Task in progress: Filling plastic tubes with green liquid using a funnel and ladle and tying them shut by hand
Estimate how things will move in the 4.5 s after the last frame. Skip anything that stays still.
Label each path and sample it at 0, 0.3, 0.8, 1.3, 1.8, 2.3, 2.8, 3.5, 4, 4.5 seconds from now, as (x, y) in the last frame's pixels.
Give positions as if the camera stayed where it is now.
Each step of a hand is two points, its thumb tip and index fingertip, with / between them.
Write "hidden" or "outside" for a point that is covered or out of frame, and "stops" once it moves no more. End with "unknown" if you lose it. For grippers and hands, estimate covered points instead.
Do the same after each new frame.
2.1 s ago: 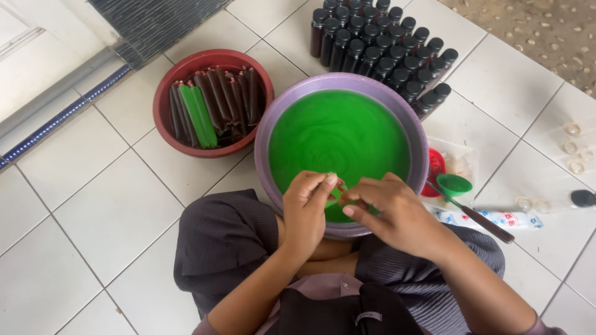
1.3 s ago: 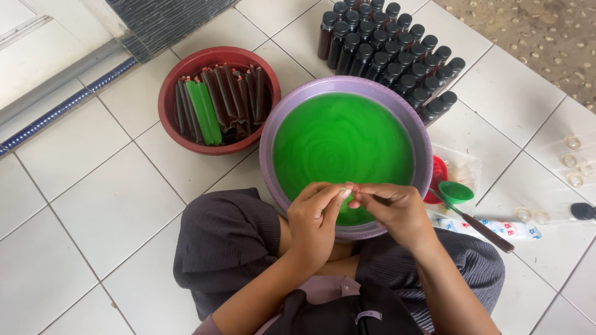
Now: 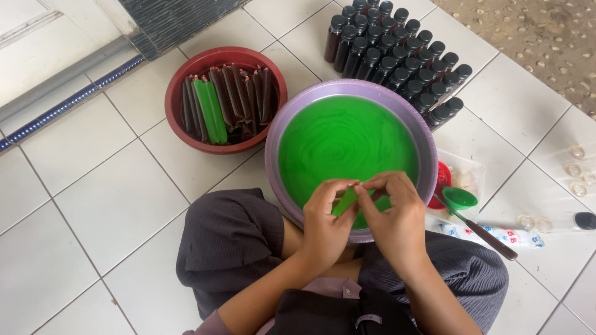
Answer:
green-filled plastic tube: (346, 201) (340, 216) (304, 187) (225, 88) (230, 96) stops
clear plastic tube sleeve: hidden hidden hidden hidden hidden hidden hidden (514, 162) (461, 157) (399, 165)
green plastic funnel: (458, 199) (458, 199) (458, 199) (458, 199) (458, 199) (458, 199) (458, 199) (458, 199) (458, 199) (447, 196)
thin orange rubber band: (357, 184) (337, 160) (292, 142) hidden hidden hidden hidden hidden hidden hidden
left hand: (364, 199)/(357, 185) (348, 177)/(337, 161) (311, 182)/(314, 180) (232, 112)/(218, 95) (245, 107)/(220, 90) (281, 148)/(278, 138) (311, 171)/(311, 164) (332, 179)/(334, 171) (437, 156)/(444, 123) (400, 156)/(396, 153)
right hand: (361, 186)/(367, 189) (345, 223)/(358, 194) (320, 216)/(317, 198) (343, 204)/(341, 197) (357, 201)/(356, 195) (494, 177)/(497, 174) (490, 178)/(486, 177) (539, 158)/(539, 157) (490, 147)/(492, 142) (445, 171)/(456, 159)

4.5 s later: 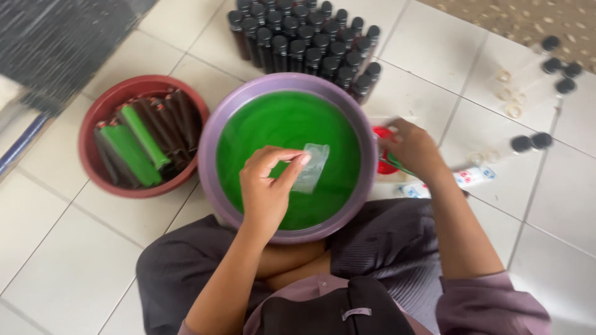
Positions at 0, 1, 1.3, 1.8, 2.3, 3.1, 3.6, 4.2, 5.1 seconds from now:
clear plastic tube sleeve: (310, 167) (273, 169) (278, 183) (286, 197) (289, 195) (275, 197) (260, 202) (239, 209) (251, 197)
green plastic funnel: (395, 161) (340, 114) (331, 116) (314, 133) (301, 148) (245, 168) (247, 163) (251, 163) (259, 146)
metal ladle with brown handle: (413, 175) (413, 175) (413, 175) (413, 175) (419, 169) (427, 160) (414, 147) (346, 167) (379, 84)
left hand: (308, 158)/(304, 156) (285, 165)/(279, 166) (285, 167)/(280, 167) (289, 171)/(280, 158) (291, 174)/(287, 163) (253, 187)/(245, 184) (248, 183)/(241, 175) (242, 185)/(234, 178) (249, 179)/(245, 178)
right hand: (378, 143)/(387, 127) (357, 143)/(363, 136) (343, 149)/(347, 140) (327, 167)/(325, 157) (337, 176)/(344, 133) (457, 156)/(460, 157) (472, 153)/(463, 145) (367, 167)/(369, 161) (483, 86)/(449, 68)

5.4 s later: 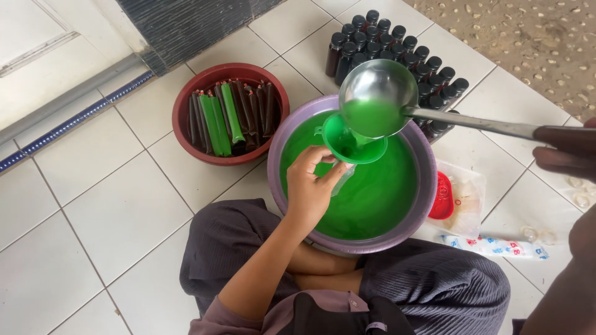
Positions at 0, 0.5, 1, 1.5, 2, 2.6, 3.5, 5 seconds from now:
clear plastic tube sleeve: (341, 181) (345, 173) (339, 166) (330, 162) (326, 169) (320, 178) (312, 177) (346, 173)
green plastic funnel: (354, 142) (356, 144) (354, 134) (343, 121) (344, 143) (330, 140) (318, 139) (358, 139)
metal ladle with brown handle: (476, 134) (469, 144) (454, 167) (417, 162) (378, 183) (383, 202) (393, 215) hidden
left hand: (347, 163)/(343, 158) (349, 155)/(344, 154) (349, 142)/(345, 137) (335, 143)/(333, 138) (336, 161)/(334, 152) (325, 159)/(322, 150) (313, 159)/(308, 148) (351, 162)/(347, 155)

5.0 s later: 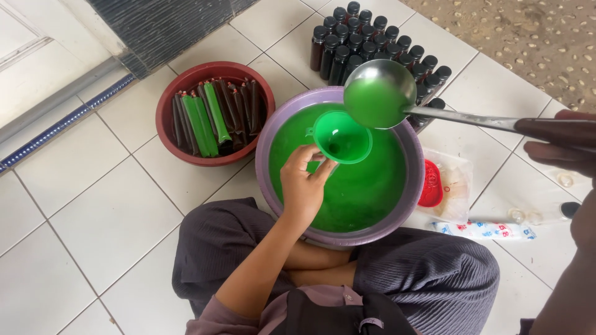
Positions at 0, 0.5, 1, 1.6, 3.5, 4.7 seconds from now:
clear plastic tube sleeve: (332, 170) (331, 165) (328, 162) (320, 159) (318, 162) (315, 160)
green plastic funnel: (342, 136) (344, 135) (341, 125) (329, 110) (329, 114) (321, 112)
metal ladle with brown handle: hidden (453, 127) (455, 136) (462, 143) (452, 90) (466, 90)
left hand: (336, 159)/(332, 152) (336, 147)/(335, 141) (333, 140)/(333, 135) (323, 134)/(321, 126) (322, 135)/(322, 128) (317, 135)/(314, 128)

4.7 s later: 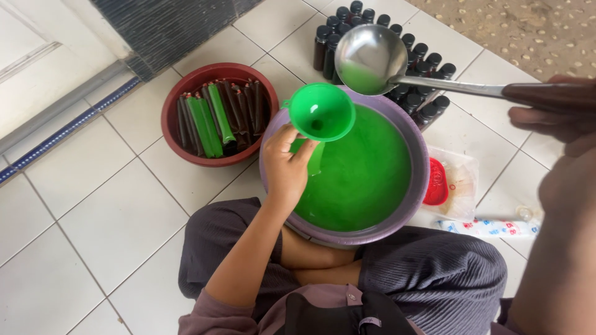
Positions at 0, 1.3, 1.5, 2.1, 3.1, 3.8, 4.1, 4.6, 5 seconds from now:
clear plastic tube sleeve: (316, 160) (314, 184) (316, 186) (317, 186) (325, 188) (349, 170) (349, 166) (352, 173) (354, 170)
green plastic funnel: (321, 113) (309, 148) (308, 150) (309, 152) (328, 154) (386, 121) (467, 133) (444, 197) (453, 200)
metal ladle with brown handle: (466, 88) (396, 217) (396, 216) (391, 212) (405, 219) stops
left hand: (318, 135)/(315, 128) (304, 166)/(303, 158) (304, 168)/(303, 160) (305, 168)/(304, 160) (321, 169)/(322, 165) (350, 161)/(353, 155) (348, 158)/(350, 155) (349, 163)/(351, 160) (354, 164)/(357, 161)
right hand: outside/(572, 80) (394, 227)/(407, 224) (397, 225)/(407, 222) (398, 226)/(404, 218) (409, 212)/(416, 199) (379, 148)/(404, 90) (449, 145)/(486, 122) (429, 204)/(456, 198) (372, 174)/(377, 157)

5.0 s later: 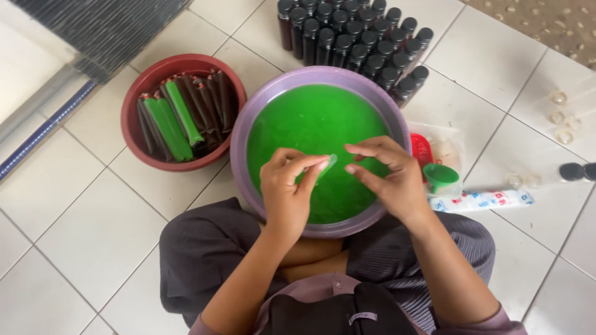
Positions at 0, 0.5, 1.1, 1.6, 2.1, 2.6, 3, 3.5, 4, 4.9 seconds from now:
clear plastic tube sleeve: (323, 168) (311, 181) (316, 177) (324, 171) (315, 201) (318, 188) (319, 180) (309, 183) (315, 189) (305, 216)
left hand: (324, 162)/(326, 158) (312, 168)/(315, 160) (330, 178)/(331, 161) (322, 144)/(332, 152) (300, 140)/(307, 148) (297, 137)/(305, 146) (284, 133)/(293, 139) (283, 133)/(293, 141) (298, 146)/(308, 152) (309, 170)/(318, 178)
right hand: (347, 168)/(351, 149) (320, 173)/(321, 160) (323, 171)/(325, 166) (315, 200)/(334, 180) (317, 220)/(323, 202) (318, 221)/(333, 204) (328, 212)/(337, 203) (420, 146)/(421, 147) (414, 168)/(412, 167) (329, 168)/(325, 162)

